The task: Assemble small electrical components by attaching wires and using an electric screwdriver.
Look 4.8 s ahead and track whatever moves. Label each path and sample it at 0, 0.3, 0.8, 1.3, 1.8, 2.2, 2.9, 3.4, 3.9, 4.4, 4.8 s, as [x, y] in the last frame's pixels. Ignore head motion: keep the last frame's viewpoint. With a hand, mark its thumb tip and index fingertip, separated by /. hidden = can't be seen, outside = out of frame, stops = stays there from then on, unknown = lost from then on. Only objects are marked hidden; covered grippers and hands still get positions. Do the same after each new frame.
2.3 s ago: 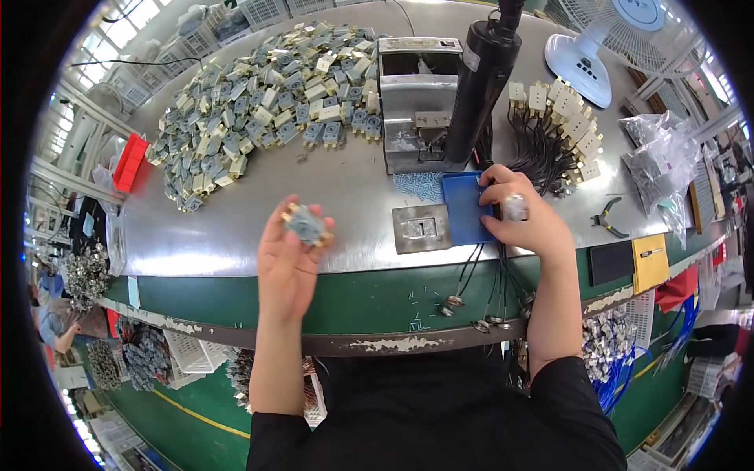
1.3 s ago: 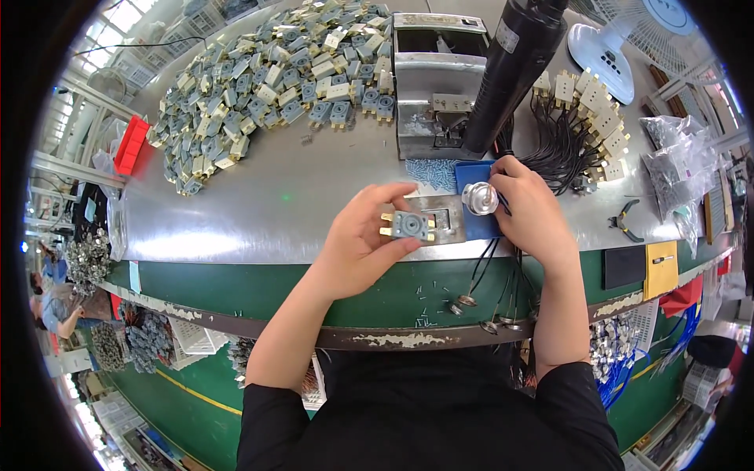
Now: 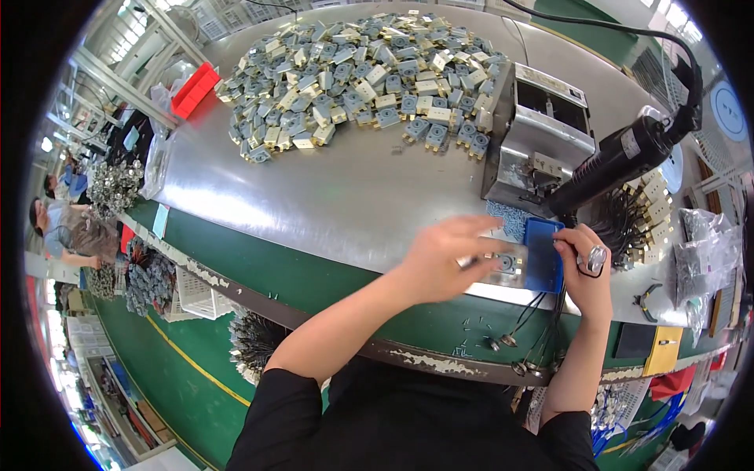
round metal capsule with black wire: [595, 259] [583, 262] [569, 252] [534, 236] [516, 204] [515, 211] [513, 215] [581, 232] [545, 240] [502, 256] [504, 262]
left hand: [497, 262]/[499, 245] [387, 150]/[378, 134] [474, 211]/[475, 203] [507, 255]/[503, 244] [477, 229]/[469, 216] [492, 238]/[484, 228] [455, 203]/[464, 193] [500, 272]/[505, 259] [498, 278]/[501, 257] [502, 271]/[509, 243] [501, 275]/[506, 251]
right hand: [560, 244]/[560, 236] [553, 251]/[553, 242] [552, 260]/[549, 253] [516, 260]/[521, 247] [509, 228]/[517, 225] [504, 244]/[506, 229] [510, 244]/[520, 234] [594, 256]/[576, 247] [561, 263]/[559, 248] [534, 265]/[528, 252] [537, 267]/[530, 257]

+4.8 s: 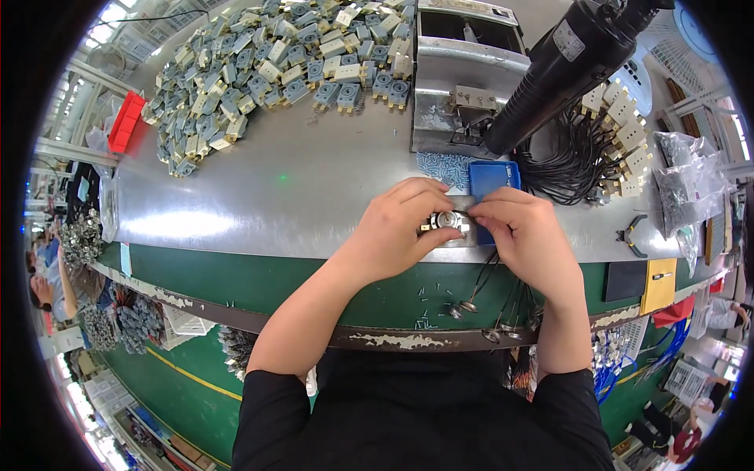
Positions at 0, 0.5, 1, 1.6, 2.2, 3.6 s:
black electric screwdriver: [558, 68] [558, 68] [558, 68] [558, 68] [558, 68] [572, 38]
right hand: [488, 219]/[477, 209] [480, 220]/[472, 211] [480, 210]/[465, 197] [480, 198]/[473, 194] [472, 210]/[456, 186] [670, 71]/outside

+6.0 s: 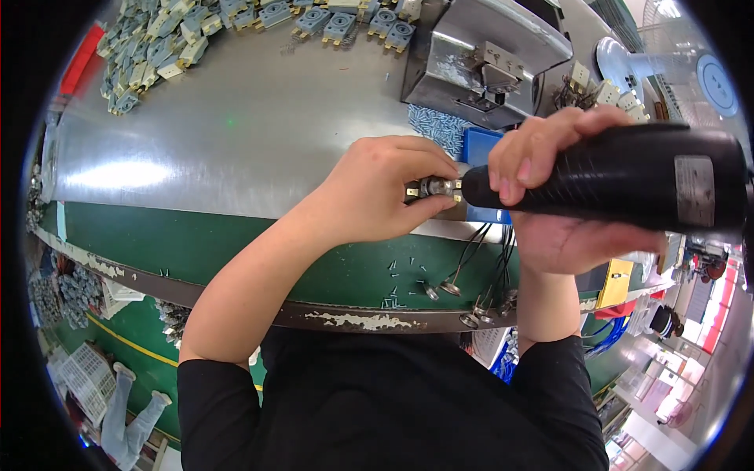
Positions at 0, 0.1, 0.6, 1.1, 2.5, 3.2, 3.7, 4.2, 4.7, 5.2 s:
grey and cream switch block with brass tabs: [431, 188] [429, 187] [422, 193] [423, 193] [442, 188] [430, 189] [431, 184] [423, 205] [426, 203] [417, 188]
round metal capsule with black wire: [437, 186] [438, 185] [435, 190] [436, 188] [439, 186] [440, 186] [441, 186] [440, 209] [445, 211] [437, 197]
black electric screwdriver: [613, 179] [616, 159] [644, 62] [633, 42] [587, 116] [582, 151] [643, 92] [595, 53] [613, 78] [613, 78]
left hand: [445, 204]/[450, 180] [447, 203]/[452, 179] [444, 207]/[450, 181] [444, 206]/[450, 180] [446, 207]/[450, 177] [442, 207]/[445, 181] [445, 203]/[454, 164] [441, 223]/[446, 202] [444, 222]/[445, 200] [438, 213]/[435, 161]
right hand: [668, 284]/[582, 96] [674, 280]/[583, 65] unknown

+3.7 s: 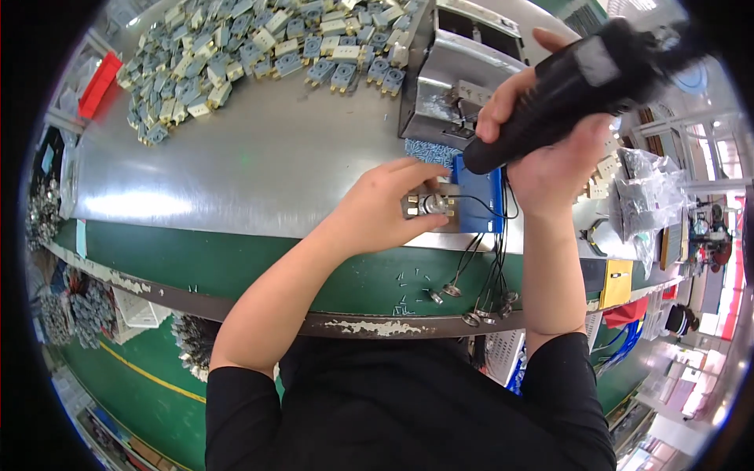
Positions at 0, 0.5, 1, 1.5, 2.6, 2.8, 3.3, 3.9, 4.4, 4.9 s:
grey and cream switch block with brass tabs: [429, 205] [423, 223] [425, 221] [417, 208] [584, 215] stops
round metal capsule with black wire: [435, 204] [435, 223] [439, 224] [432, 212] hidden hidden hidden hidden hidden hidden
black electric screwdriver: [560, 97] [539, 75] [557, 91] stops
round metal capsule with black wire: hidden hidden hidden hidden [474, 323] [566, 308] [404, 214] [404, 203] [433, 202] [446, 221]
left hand: [440, 217]/[444, 184] [438, 235]/[439, 216] [440, 234]/[438, 213] [434, 226]/[427, 182] [442, 261]/[449, 242] [442, 257]/[449, 237] [423, 227]/[419, 183] [411, 205]/[394, 190] [432, 206]/[441, 186] [442, 229]/[456, 203]
right hand: [616, 123]/[521, 30] [501, 133]/[506, 118] [451, 238]/[450, 207] [444, 236]/[454, 215] [511, 235]/[512, 238] [543, 229]/[530, 226] [447, 211]/[460, 203] [447, 216]/[445, 204] [464, 213]/[467, 203] [466, 229]/[475, 225]

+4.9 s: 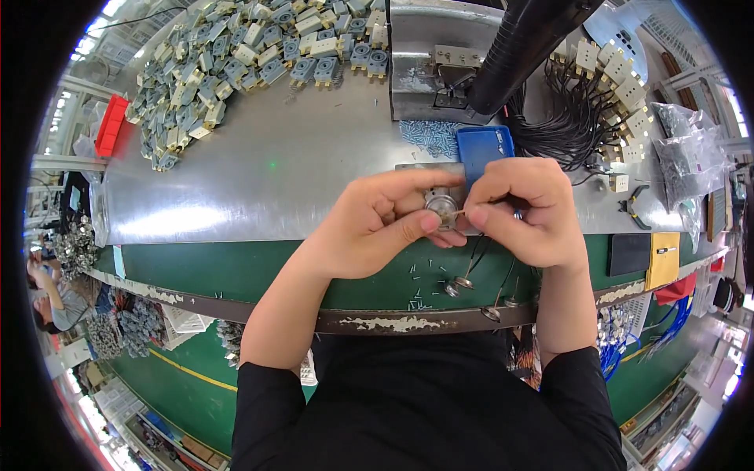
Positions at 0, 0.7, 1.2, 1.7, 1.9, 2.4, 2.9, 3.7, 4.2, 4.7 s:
round metal capsule with black wire: [442, 207] [440, 247] [422, 203] [414, 176] [409, 173] [421, 191] [430, 182] [571, 156] [517, 155] [536, 154]
grey and cream switch block with brass tabs: hidden hidden hidden hidden hidden hidden hidden [225, 114] [250, 110] [331, 164]
left hand: [437, 217]/[456, 184] [446, 260]/[448, 242] [396, 198]/[426, 191] [424, 187]/[427, 172] [409, 180]/[411, 163] [415, 192]/[429, 186] [430, 184]/[441, 171] [231, 119]/[218, 120] [251, 120]/[234, 110] [308, 169]/[347, 144]
right hand: [465, 215]/[476, 209] [447, 257]/[466, 231] [469, 185]/[433, 169] [457, 197]/[423, 164] [452, 195]/[424, 165] [465, 202]/[432, 174] [468, 204]/[441, 171] [510, 164]/[504, 148] [508, 158]/[515, 153] [508, 152]/[512, 144]

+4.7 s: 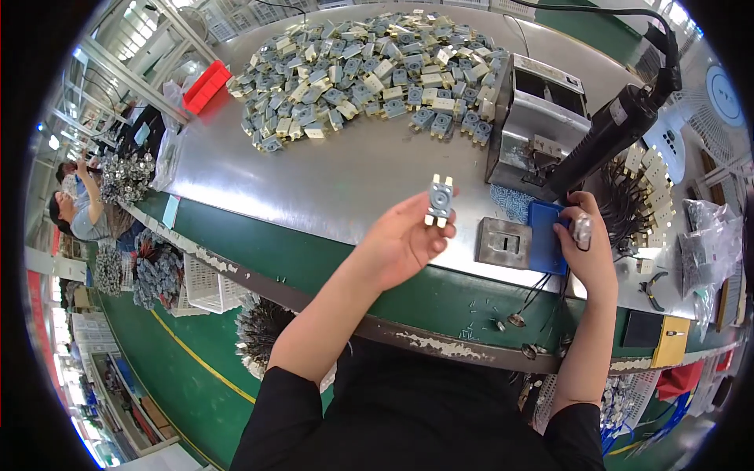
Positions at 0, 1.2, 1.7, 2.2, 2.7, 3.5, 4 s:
round metal capsule with black wire: [582, 232] [595, 238] [601, 232] [573, 242] [567, 235] [611, 212] [600, 228]
grey and cream switch block with brass tabs: [439, 201] [501, 247] stops
left hand: [422, 199]/[452, 190] [508, 260]/[510, 240] [496, 209]/[508, 198] [506, 218]/[503, 211] [506, 215]/[499, 207] [488, 224]/[495, 208] [501, 263]/[507, 247]
right hand: [562, 227]/[566, 221] [563, 229]/[560, 212] [567, 227]/[562, 222] [573, 266]/[566, 250] [572, 258]/[567, 247] [607, 230]/[590, 217] [595, 239]/[586, 229]

